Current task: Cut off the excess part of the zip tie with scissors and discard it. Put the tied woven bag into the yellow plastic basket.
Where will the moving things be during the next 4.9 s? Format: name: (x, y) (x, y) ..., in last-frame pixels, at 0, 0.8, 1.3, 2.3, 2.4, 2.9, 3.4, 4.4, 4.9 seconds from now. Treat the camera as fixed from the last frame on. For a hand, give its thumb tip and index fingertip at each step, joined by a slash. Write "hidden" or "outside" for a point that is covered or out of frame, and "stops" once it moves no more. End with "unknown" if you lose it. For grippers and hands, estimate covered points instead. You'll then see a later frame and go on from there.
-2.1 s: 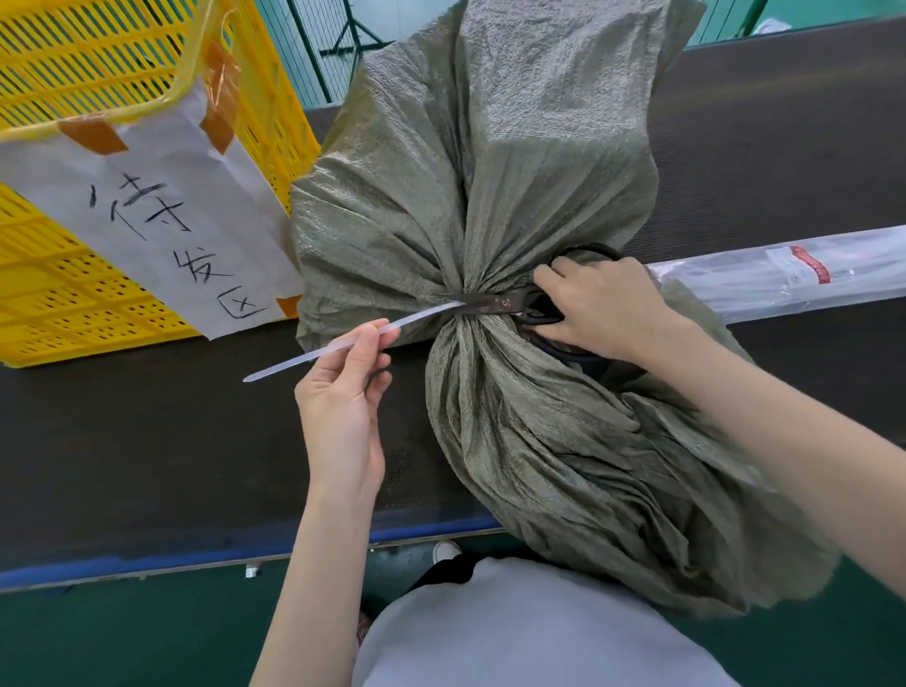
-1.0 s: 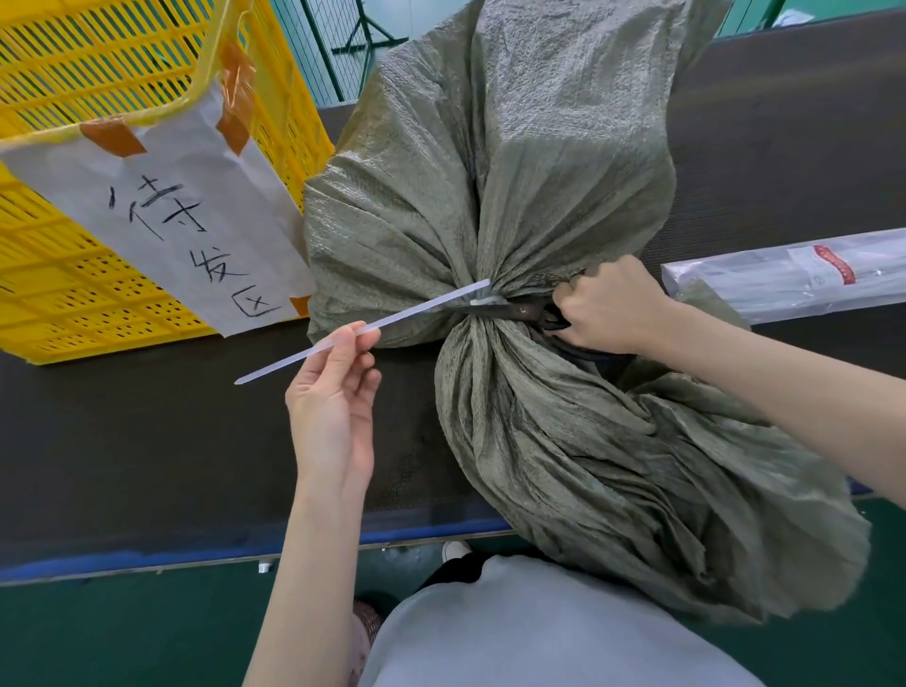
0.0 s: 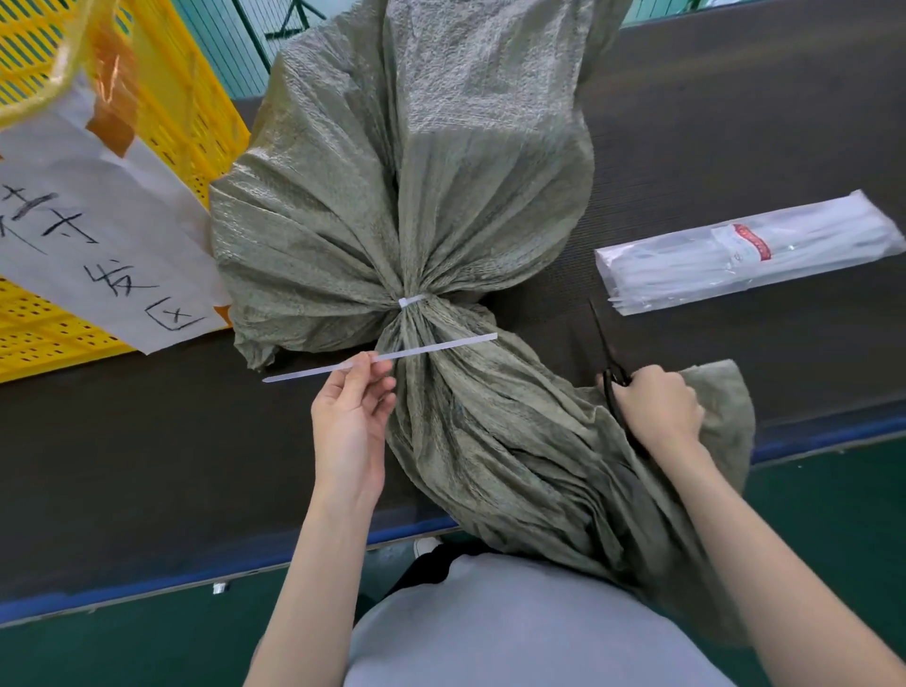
black scissors: (613, 371) (581, 302) (587, 309) stops
white zip tie tail: (381, 358) (403, 367) (400, 399) outside outside outside outside hidden hidden
left hand: (367, 354)/(380, 353) (389, 363)/(402, 364) (390, 394)/(405, 397) outside outside outside outside outside (218, 629)/(237, 616)
right hand: (605, 372)/(640, 387) (602, 323)/(602, 317) (480, 387)/(478, 373) outside outside outside (286, 675)/(280, 671) outside (349, 530)/(326, 526)

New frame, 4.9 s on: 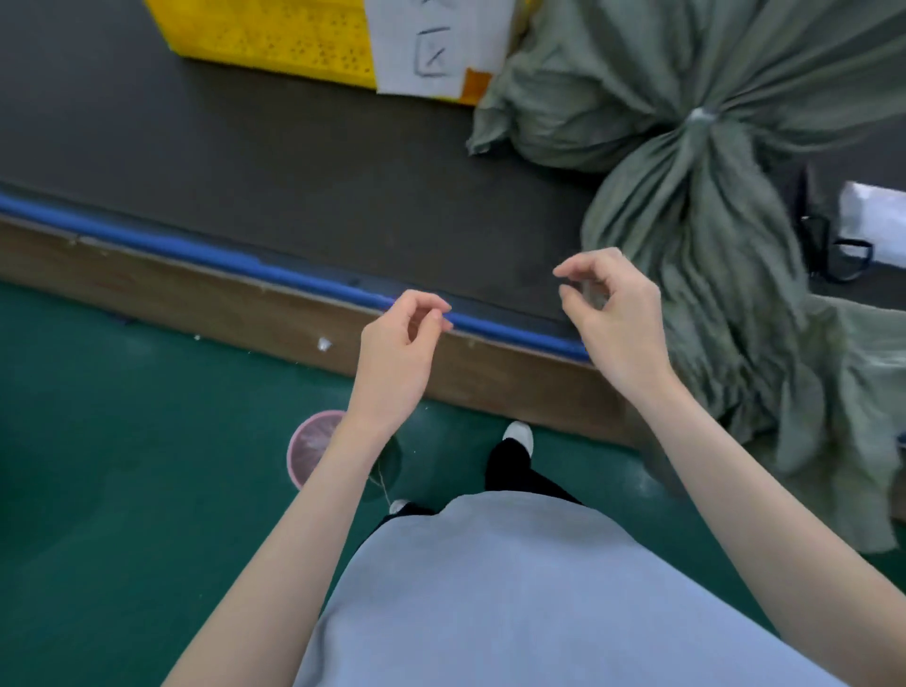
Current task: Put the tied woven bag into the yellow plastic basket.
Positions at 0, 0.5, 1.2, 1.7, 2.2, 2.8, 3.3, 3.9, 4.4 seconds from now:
gray-green woven bag: (708, 120) (708, 120) (722, 70) (728, 55) (737, 36) (741, 26) outside outside (721, 86)
left hand: (433, 314)/(449, 312) (614, 218)/(616, 207) (669, 162)/(600, 155) (641, 267)/(630, 253) (538, 144)/(571, 94) (600, 117)/outside (647, 32)/outside (662, 20)/(667, 1) (568, 157)/(574, 147)
right hand: (567, 291)/(554, 276) (693, 253)/(759, 195) (690, 198)/(693, 180) (680, 134)/(684, 117) (719, 137)/(740, 145) (680, 166)/(738, 66) (720, 141)/(736, 93) (740, 126)/(789, 90) (760, 211)/(784, 153)

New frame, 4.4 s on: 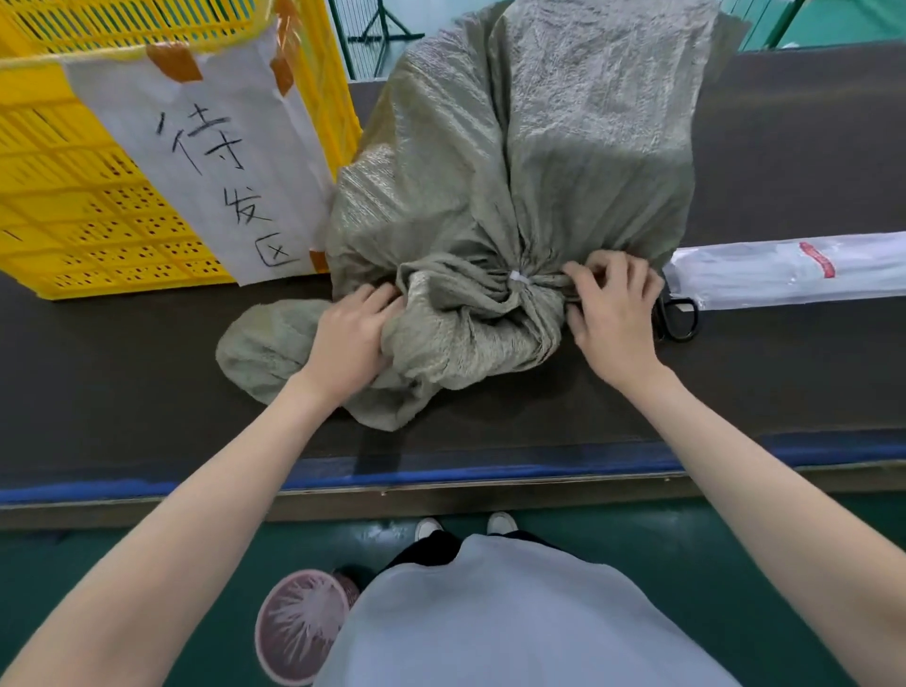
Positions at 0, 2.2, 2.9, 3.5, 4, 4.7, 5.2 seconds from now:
gray-green woven bag: (510, 227) (482, 153) (446, 188) (469, 179) outside hidden outside
left hand: (399, 320)/(401, 310) (329, 216)/(307, 178) (304, 258)/(287, 238) (318, 238)/(310, 219) outside unknown
right hand: (581, 313)/(576, 268) (573, 172)/(563, 138) (592, 199)/(613, 155) (666, 198)/(641, 149) (869, 17)/outside outside outside

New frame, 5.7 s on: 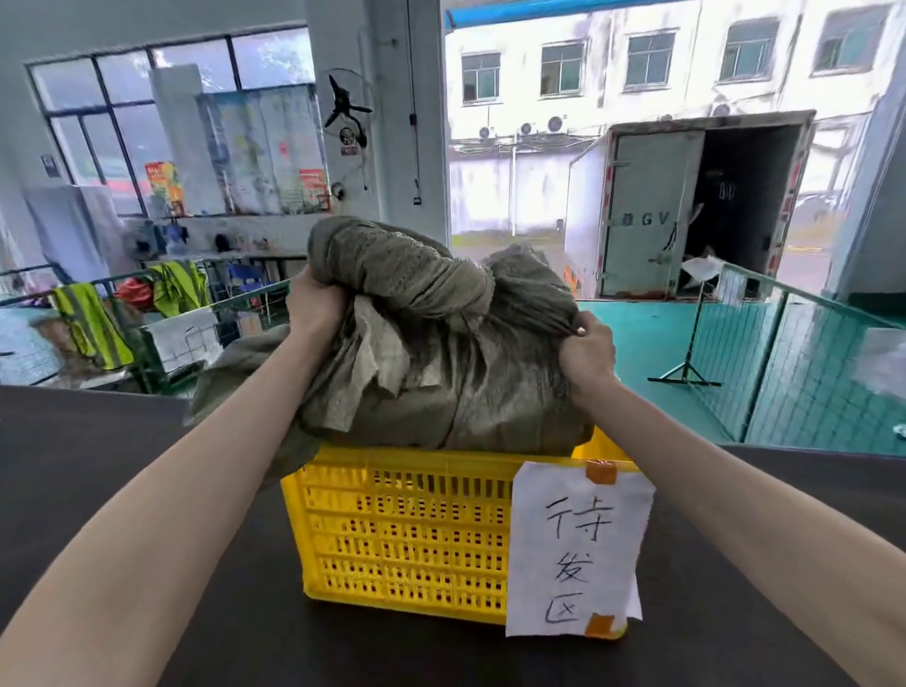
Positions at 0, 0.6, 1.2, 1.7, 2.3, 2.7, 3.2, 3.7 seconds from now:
gray-green woven bag: (439, 347) (454, 397) (443, 403) (453, 397) (469, 402) stops
left hand: (343, 284)/(347, 290) (387, 362)/(386, 357) (387, 434)/(343, 376) (437, 365)/(411, 363) (470, 386)/(429, 319) (494, 414)/(480, 414) (487, 433)/(485, 460) (503, 342)/(517, 358)
right hand: (569, 349)/(554, 324) (555, 406)/(548, 394) (536, 410)/(544, 398) (518, 374)/(525, 361) (558, 448)/(545, 455) (591, 456)/(577, 473) (584, 445)/(570, 460) (656, 351)/(637, 353)

